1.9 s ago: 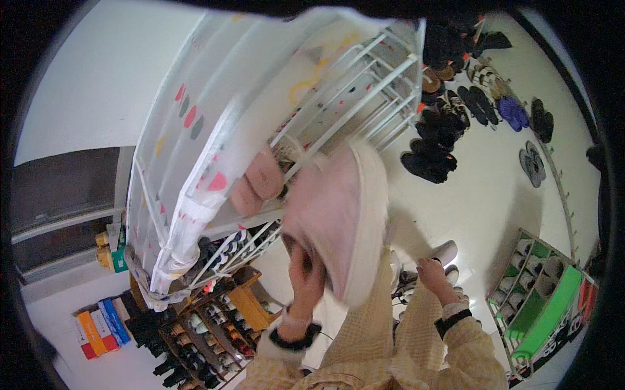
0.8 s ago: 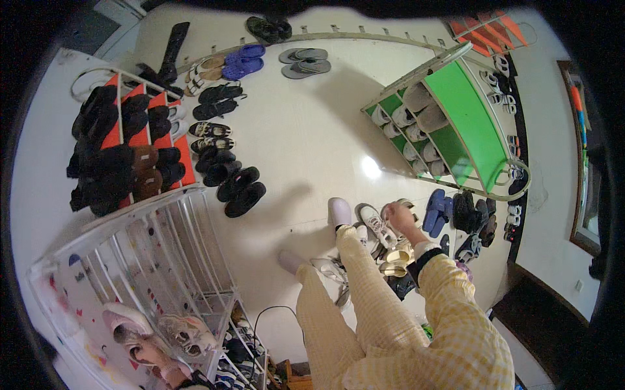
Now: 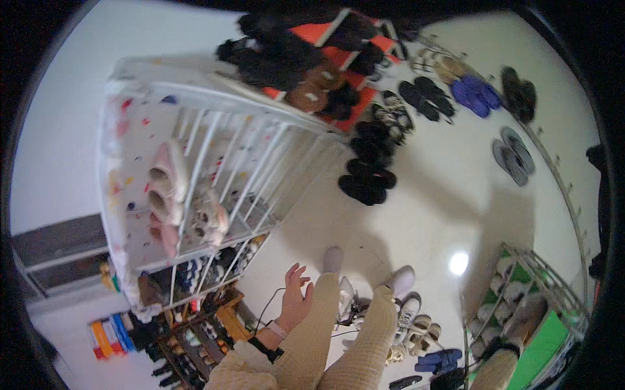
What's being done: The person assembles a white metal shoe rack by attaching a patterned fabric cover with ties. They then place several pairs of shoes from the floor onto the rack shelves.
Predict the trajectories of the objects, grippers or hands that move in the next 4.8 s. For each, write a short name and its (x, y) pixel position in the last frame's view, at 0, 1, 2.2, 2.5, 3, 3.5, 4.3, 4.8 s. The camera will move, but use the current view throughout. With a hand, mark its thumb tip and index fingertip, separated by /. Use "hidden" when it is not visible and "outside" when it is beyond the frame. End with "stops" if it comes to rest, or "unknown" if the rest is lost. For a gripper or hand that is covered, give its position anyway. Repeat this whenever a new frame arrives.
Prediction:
pair of beige knit slippers: (530, 307) hidden hidden hidden hidden (182, 131) stops
pair of white sneakers with red insoles: (518, 283) (518, 283) (518, 283) (518, 283) (503, 307) (370, 242) (325, 147) (342, 163)
left hand: (310, 286)/(303, 269) (183, 180)/(180, 177) (420, 302)/(423, 299) (466, 306)/(478, 306) (490, 292)/(496, 289) (357, 263)/(347, 260) (335, 165)/(329, 164) (330, 166)/(324, 159)
right hand: (525, 308)/(524, 312) (190, 131)/(189, 117) (451, 315)/(457, 318) (480, 314)/(493, 325) (483, 308)/(485, 315) (399, 274)/(402, 267) (355, 154)/(352, 147) (349, 195)/(348, 188)

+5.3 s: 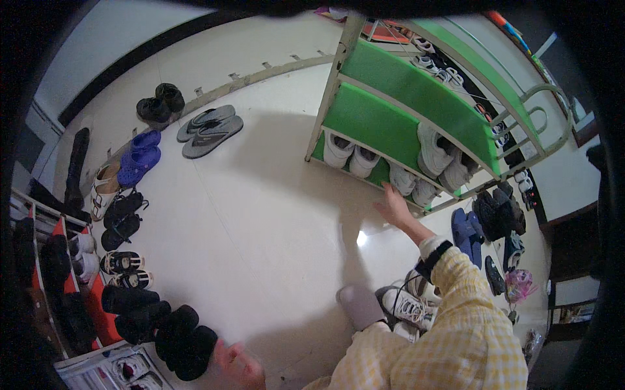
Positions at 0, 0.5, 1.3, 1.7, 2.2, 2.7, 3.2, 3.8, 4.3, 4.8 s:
pair of white sneakers with gray lining: (350, 155) (349, 153) (255, 327) outside outside outside outside (295, 370) outside outside
left hand: (233, 351)/(223, 344) (282, 333)/(282, 324) (334, 335)/(320, 335) (303, 349)/outside (199, 362)/outside (345, 382)/outside unknown
right hand: (373, 204)/(379, 183) (340, 171)/(349, 156) (339, 296)/(332, 295) (271, 351)/(247, 358) (191, 368)/(167, 362) (335, 353)/(317, 359) (343, 341)/(319, 339) (347, 320)/(325, 317) (295, 361)/(274, 366) (231, 384)/(213, 389)

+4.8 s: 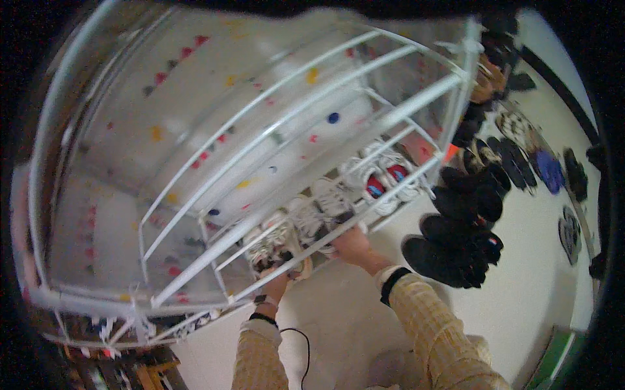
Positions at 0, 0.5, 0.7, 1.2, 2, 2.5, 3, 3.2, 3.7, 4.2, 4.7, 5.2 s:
pair of white sneakers with gray lining: (322, 214) (361, 219) stops
pair of cream sneakers with orange stripes: (275, 246) (289, 252) stops
pair of white sneakers with black lining: hidden hidden hidden hidden hidden (512, 218) (455, 201) (451, 176) (407, 101) (532, 163) stops
pair of chunky white sneakers: hidden hidden hidden hidden hidden hidden hidden hidden hidden hidden outside (527, 383)
left hand: (293, 274)/(287, 263) (311, 275)/(301, 260) (400, 290)/(397, 270) (432, 328)/(439, 313) (445, 349)/(449, 340) (447, 317)/(444, 286) (456, 270)/(398, 235) (455, 234)/(400, 204) (380, 131)/(383, 140) (362, 180)/(351, 162) (471, 312)/(476, 289) (468, 338)/(477, 329)
right hand: (334, 250)/(325, 231) (380, 273)/(383, 264) (513, 303)/(516, 296) unknown

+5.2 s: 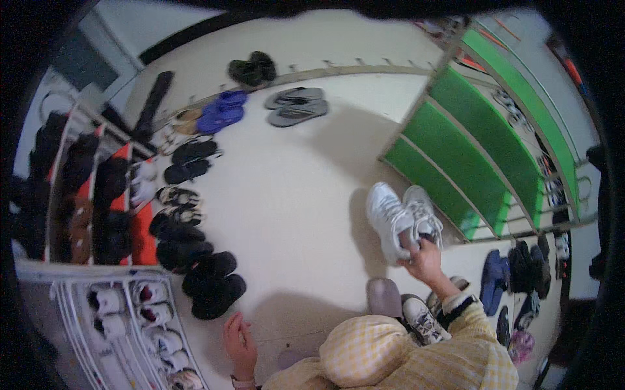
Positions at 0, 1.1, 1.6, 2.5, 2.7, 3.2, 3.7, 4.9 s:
pair of white sneakers with black lining: (107, 312) (107, 312) (107, 312) (107, 312) (107, 312) (107, 312) (107, 312) (117, 253)
pair of chunky white sneakers: (403, 220) hidden (104, 379) (106, 374) (108, 376) (116, 388) outside hidden
left hand: (245, 327)/(242, 317) (160, 377)/(169, 364) (155, 366)/(159, 358) (163, 361)/(147, 356) (157, 362)/(148, 362) (165, 365)/(156, 365) outside unknown
right hand: (401, 263)/(408, 244) (295, 382)/(244, 371) (149, 371)/(136, 365) (153, 352)/(125, 347) (151, 356)/(124, 346) (156, 363)/(128, 350) outside (143, 269)/(133, 247)

